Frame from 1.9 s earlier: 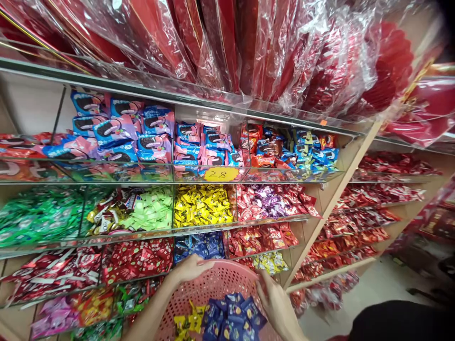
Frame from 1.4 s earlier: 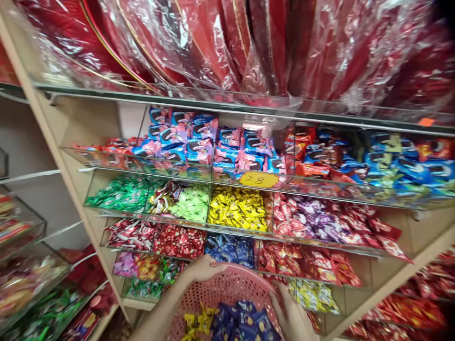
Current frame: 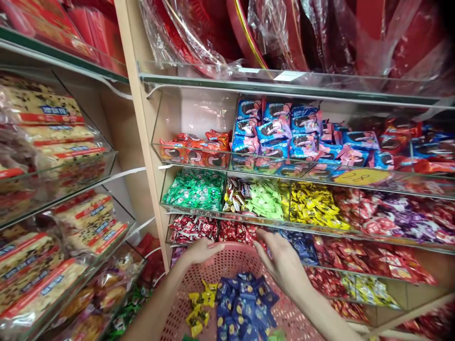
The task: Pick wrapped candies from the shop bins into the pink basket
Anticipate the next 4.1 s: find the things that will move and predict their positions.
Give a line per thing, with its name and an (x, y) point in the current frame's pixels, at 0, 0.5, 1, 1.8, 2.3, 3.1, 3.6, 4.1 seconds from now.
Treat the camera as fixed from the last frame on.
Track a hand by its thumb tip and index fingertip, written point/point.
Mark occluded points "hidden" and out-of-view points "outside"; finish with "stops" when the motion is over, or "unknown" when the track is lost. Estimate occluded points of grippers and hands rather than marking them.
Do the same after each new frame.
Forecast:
pink plastic basket: (231, 305) (204, 305) (203, 308) (270, 338) outside outside (259, 335) (271, 339)
left hand: (223, 246)/(210, 256) (190, 245)/(181, 258) (201, 240)/(191, 250) (258, 253)/(241, 257) (290, 253)/(275, 265) (250, 252)/(233, 265) (241, 243)/(227, 253) (253, 243)/(239, 252)
right hand: (258, 245)/(255, 232) (207, 189)/(203, 189) (240, 247)/(235, 237) (323, 289)/(318, 281) (393, 272)/(385, 267) (302, 241)/(299, 237) (291, 233)/(287, 231) (321, 250)/(313, 244)

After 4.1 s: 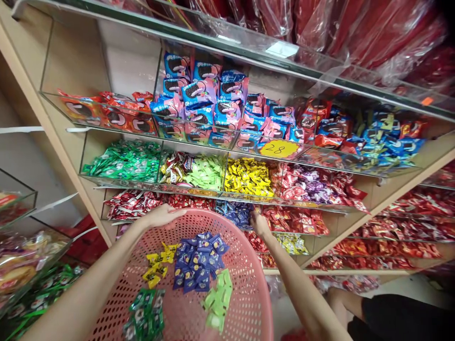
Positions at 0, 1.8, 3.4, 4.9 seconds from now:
pink plastic basket: (185, 289) (220, 279) hidden (258, 300)
blue wrapped candy: hidden hidden (266, 220) (306, 244)
left hand: (185, 213)/(172, 223) (213, 216)/(202, 225) unknown
right hand: (253, 218)/(249, 214) (251, 218)/(249, 210) (273, 222)/(263, 221) (308, 249)/(300, 243)

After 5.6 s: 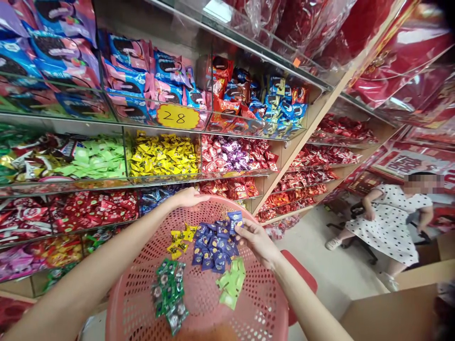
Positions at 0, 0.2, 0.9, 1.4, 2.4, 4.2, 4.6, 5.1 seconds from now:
pink plastic basket: (199, 279) (199, 278) (189, 274) (182, 271) (159, 275) (102, 294) (116, 293) (131, 295)
blue wrapped candy: (235, 223) (240, 223) (235, 224) (220, 240) hidden hidden hidden hidden
blue wrapped candy: hidden hidden hidden hidden hidden hidden (181, 203) (168, 212)
left hand: (210, 198)/(194, 204) (207, 197)/(194, 206) (191, 197)/(183, 208) (176, 202)/(166, 215) (143, 214)/(127, 225) (141, 216)/(141, 209) (157, 205)/(158, 203) (167, 215)/(165, 217)
right hand: (236, 228)/(233, 224) (241, 229)/(238, 224) (233, 229)/(233, 231) (211, 243)/(220, 242) (191, 218)/(193, 222) (179, 196)/(177, 200) (181, 201)/(184, 205) (172, 215)/(176, 218)

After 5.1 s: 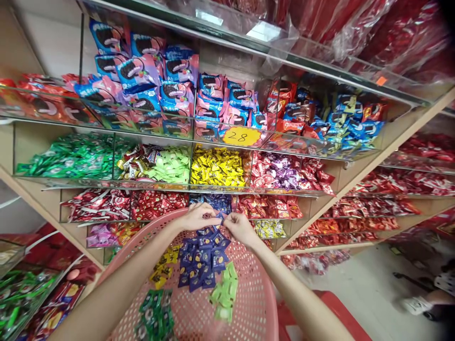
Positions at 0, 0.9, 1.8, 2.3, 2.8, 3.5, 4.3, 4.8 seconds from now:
pink plastic basket: (188, 289) (187, 293) (195, 293) (193, 289) (181, 288) (176, 289) (182, 282) (187, 287)
blue wrapped candy: (220, 219) (214, 220) (231, 239) hidden hidden hidden hidden hidden
blue wrapped candy: hidden hidden hidden hidden hidden hidden (247, 226) (241, 240)
left hand: (219, 222)/(215, 222) (214, 225)/(209, 224) (225, 218)/(224, 224) (221, 219)/(219, 227) (207, 219)/(205, 230) (200, 215)/(199, 226) (210, 211)/(209, 222) (219, 212)/(216, 223)
right hand: (224, 222)/(227, 226) (217, 221)/(218, 222) (233, 242)/(238, 245) (222, 237)/(224, 236) (226, 209)/(226, 209) (220, 212)/(221, 207) (258, 237)/(256, 233) (253, 255)/(250, 252)

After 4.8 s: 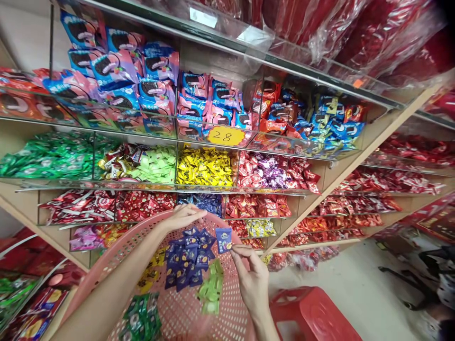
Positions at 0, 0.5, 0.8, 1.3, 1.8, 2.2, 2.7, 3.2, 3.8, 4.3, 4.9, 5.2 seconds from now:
pink plastic basket: (169, 289) (170, 286) (170, 286) (170, 287) (165, 285) (164, 287) (165, 286) (166, 282) (167, 281) (164, 281) (151, 280) (151, 285)
blue wrapped candy: (224, 240) (225, 243) (223, 245) (205, 243) (193, 229) (194, 233) (194, 235) (195, 235) (194, 237) hidden hidden hidden
left hand: (205, 213)/(202, 224) (209, 213)/(206, 225) (210, 214)/(205, 226) (209, 205)/(205, 221) (203, 204)/(199, 221) (207, 206)/(202, 222) (206, 207)/(202, 222) (209, 205)/(203, 222) (209, 205)/(203, 222) (202, 203)/(199, 220) (186, 202)/(184, 220) (183, 203)/(183, 220)
right hand: (235, 255)/(233, 252) (237, 259)/(234, 256) (235, 260)/(231, 255) (213, 244)/(209, 246) (199, 232)/(196, 232) (200, 236)/(199, 235) (198, 235)/(199, 234) (200, 235)/(200, 235) (197, 238)/(198, 237) (222, 205)/(222, 216) (211, 208)/(209, 209) (213, 210)/(211, 209)

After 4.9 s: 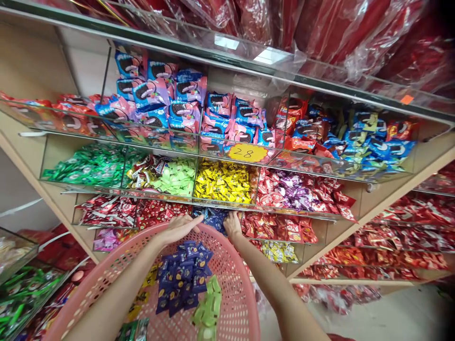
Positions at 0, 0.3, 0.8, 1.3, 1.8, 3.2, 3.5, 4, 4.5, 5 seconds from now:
pink plastic basket: (162, 298) (161, 304) (163, 303) (172, 304) (173, 306) (181, 301) (189, 292) (206, 288) (217, 288) (224, 297)
blue wrapped candy: hidden hidden hidden (238, 241) (217, 243) (231, 265) (239, 264) (250, 268) (262, 268) (277, 266)
left hand: (202, 216)/(199, 235) (200, 216)/(198, 234) (203, 216)/(200, 234) (214, 216)/(209, 235) (219, 219)/(212, 234) (233, 239)/(228, 246) (236, 238)/(230, 246) (249, 240)/(241, 248) (258, 241)/(248, 251) (268, 243)/(256, 252)
right hand: (226, 223)/(224, 223) (227, 224)/(225, 223) (227, 222)/(223, 216) (247, 236)/(248, 226) (226, 243)/(226, 233) (235, 257)/(233, 265) (243, 256)/(239, 263) (252, 260)/(248, 266) (263, 259)/(258, 265) (283, 261)/(279, 268)

